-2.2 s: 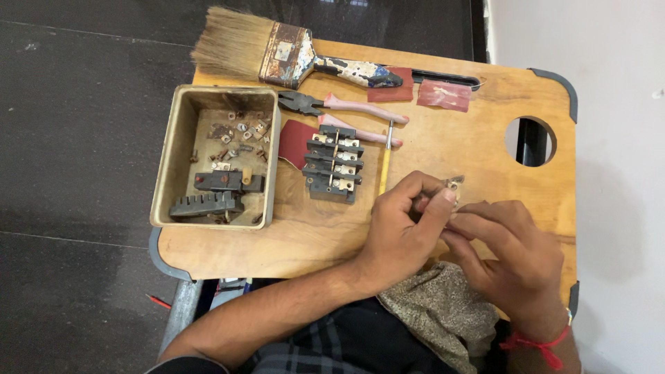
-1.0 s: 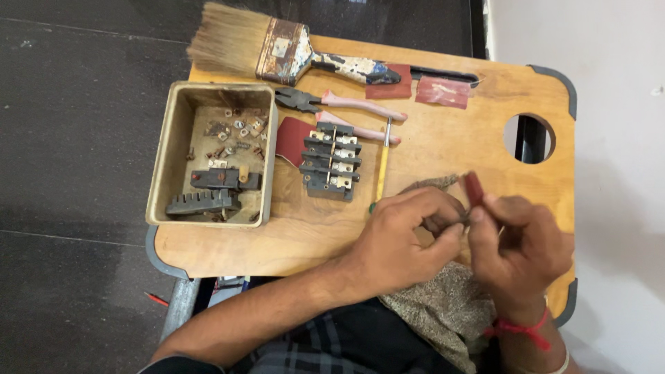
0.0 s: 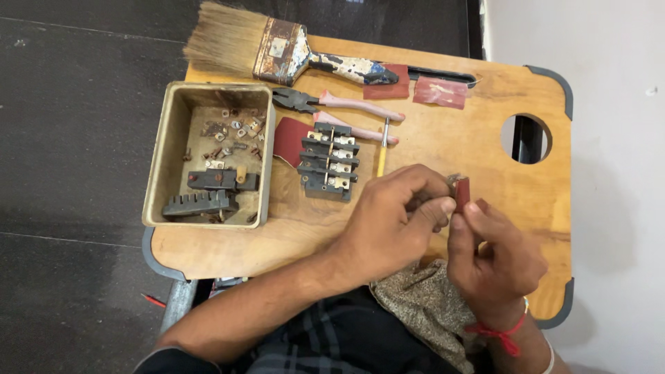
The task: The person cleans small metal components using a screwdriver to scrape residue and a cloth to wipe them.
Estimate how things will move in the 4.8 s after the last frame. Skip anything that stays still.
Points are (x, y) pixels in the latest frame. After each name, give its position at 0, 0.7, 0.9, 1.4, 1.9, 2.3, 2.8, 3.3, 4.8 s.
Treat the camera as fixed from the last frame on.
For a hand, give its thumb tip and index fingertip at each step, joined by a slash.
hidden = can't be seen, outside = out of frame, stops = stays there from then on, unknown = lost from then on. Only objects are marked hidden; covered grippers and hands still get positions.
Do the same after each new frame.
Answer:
small metal contact piece: (453, 190) (471, 220) (465, 210) (459, 206) (450, 207) (448, 206) hidden hidden (461, 217)
creased dark red sandpaper square: (462, 195) (473, 164) (518, 169) (475, 198) (500, 198) (484, 207) (467, 198) (468, 203) (501, 207)
left hand: (449, 205)/(445, 201) (458, 228)/(455, 227) (454, 216)/(451, 220) (451, 218)/(448, 214) (445, 219)/(436, 202) (446, 218)/(448, 202) (449, 214)/(448, 204) (448, 212)/(451, 204) (452, 214)/(455, 210)
right hand: (461, 216)/(475, 213) (486, 179)/(489, 180) (539, 184)/(531, 169) (497, 213)/(492, 199) (508, 213)/(509, 203) (495, 218)/(498, 199) (473, 214)/(484, 212) (474, 212)/(480, 217) (508, 224)/(530, 201)

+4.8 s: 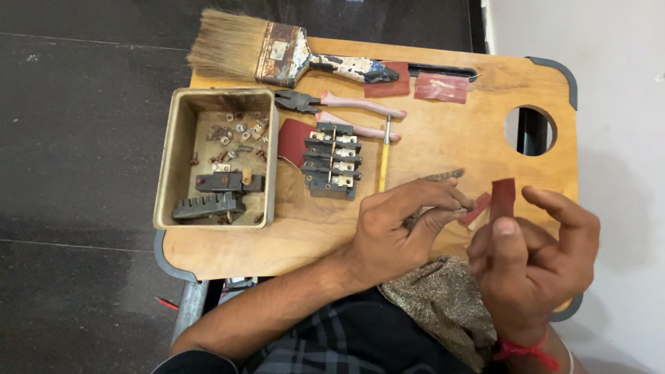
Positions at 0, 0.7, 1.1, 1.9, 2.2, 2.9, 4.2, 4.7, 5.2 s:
small metal contact piece: (463, 211) hidden hidden (452, 196) hidden hidden hidden hidden (485, 146)
creased dark red sandpaper square: (503, 199) (461, 207) (462, 196) (498, 160) (481, 163) (443, 175) (476, 153) (445, 139) (460, 148)
left hand: (454, 209)/(457, 204) (455, 206)/(453, 197) (451, 203)/(449, 190) (445, 201)/(442, 192) (458, 179)/(458, 172) (412, 203)/(427, 183) (443, 170)/(443, 164) (449, 172)/(447, 164) (451, 155)/(444, 152)
right hand: (510, 217)/(532, 192) (473, 213)/(484, 201) (468, 213)/(477, 197) (507, 167)/(493, 152) (491, 163)/(481, 165) (455, 186)/(454, 174) (495, 150)/(499, 138) (447, 139)/(456, 119) (470, 150)/(464, 135)

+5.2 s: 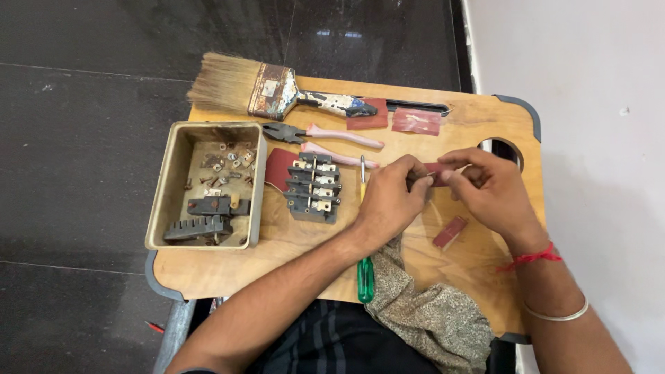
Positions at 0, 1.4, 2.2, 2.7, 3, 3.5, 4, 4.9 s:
small metal contact piece: (460, 170) (463, 174) (452, 174) hidden hidden hidden hidden (440, 187)
creased dark red sandpaper square: (437, 172) (426, 177) (426, 177) (421, 171) (424, 177) (426, 173) (430, 178) (433, 180)
left hand: (429, 178)/(423, 176) (431, 240)/(418, 184) (433, 252)/(417, 186) (434, 254)/(416, 188) (436, 256)/(420, 186) stops
right hand: (446, 174)/(442, 161) (473, 174)/(464, 172) (433, 177)/(431, 170) (439, 183)/(426, 174) (438, 173)/(432, 164) (440, 182)/(432, 174) (442, 168)/(437, 160) (454, 186)/(436, 176)

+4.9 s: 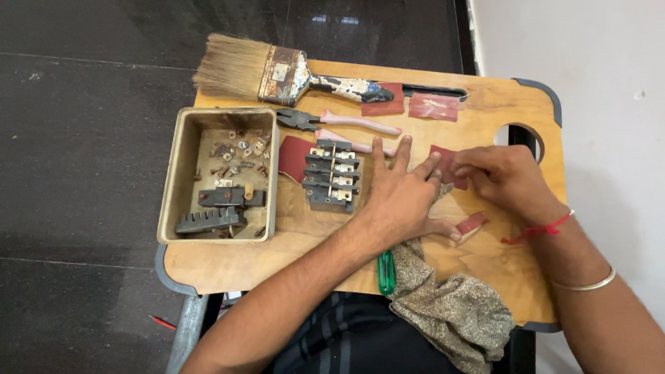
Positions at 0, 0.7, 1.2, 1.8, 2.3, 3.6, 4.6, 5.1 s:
small metal contact piece: (455, 172) (477, 155) (492, 142) (477, 150) hidden hidden hidden hidden
left hand: (454, 246)/(434, 173) (453, 241)/(434, 175) (460, 193)/(432, 188) (442, 189)/(435, 171) (440, 189)/(429, 169) (425, 174)/(427, 169) (437, 185)/(434, 170) (424, 182)/(431, 174)
right hand: (469, 172)/(452, 162) (457, 161)/(452, 152) (502, 137)/(489, 138) (490, 143)/(485, 143) (460, 172)/(447, 158) (470, 164)/(454, 162) (449, 175)/(450, 178) (450, 173)/(441, 162)

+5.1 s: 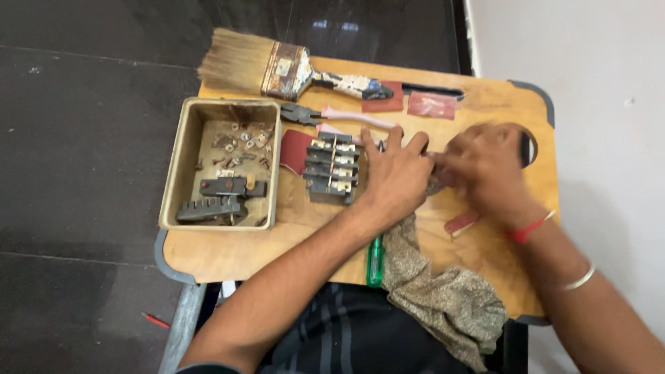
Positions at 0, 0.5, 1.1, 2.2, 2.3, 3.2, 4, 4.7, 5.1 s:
small metal contact piece: hidden (484, 143) hidden (501, 156) (501, 159) (448, 168) hidden hidden hidden
left hand: (420, 180)/(426, 172) (419, 179)/(425, 168) (425, 179)/(429, 165) (425, 185)/(441, 161) (423, 184)/(440, 161) (431, 196)/(434, 170) (437, 221)/(437, 194) (433, 214)/(442, 190) (431, 214)/(440, 190)
right hand: (446, 171)/(436, 161) (488, 141)/(483, 145) (459, 174)/(447, 168) (508, 158)/(504, 154) (505, 160)/(504, 159) (454, 175)/(450, 165) (452, 177)/(444, 168) (457, 176)/(449, 167) (459, 172)/(448, 164)

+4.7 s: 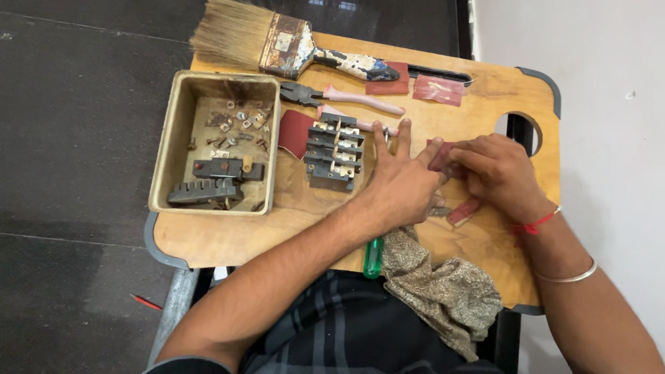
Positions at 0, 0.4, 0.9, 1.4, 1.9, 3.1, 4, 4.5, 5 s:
small metal contact piece: hidden hidden hidden hidden (504, 155) (441, 158) (443, 153) (457, 145) (510, 157)
right hand: (459, 165)/(451, 155) (460, 161)/(451, 152) (447, 164)/(445, 142) (467, 174)/(454, 154) (507, 157)/(503, 146) (452, 219)/(441, 162) (456, 201)/(446, 162) (467, 151)/(465, 141) (511, 157)/(514, 157)

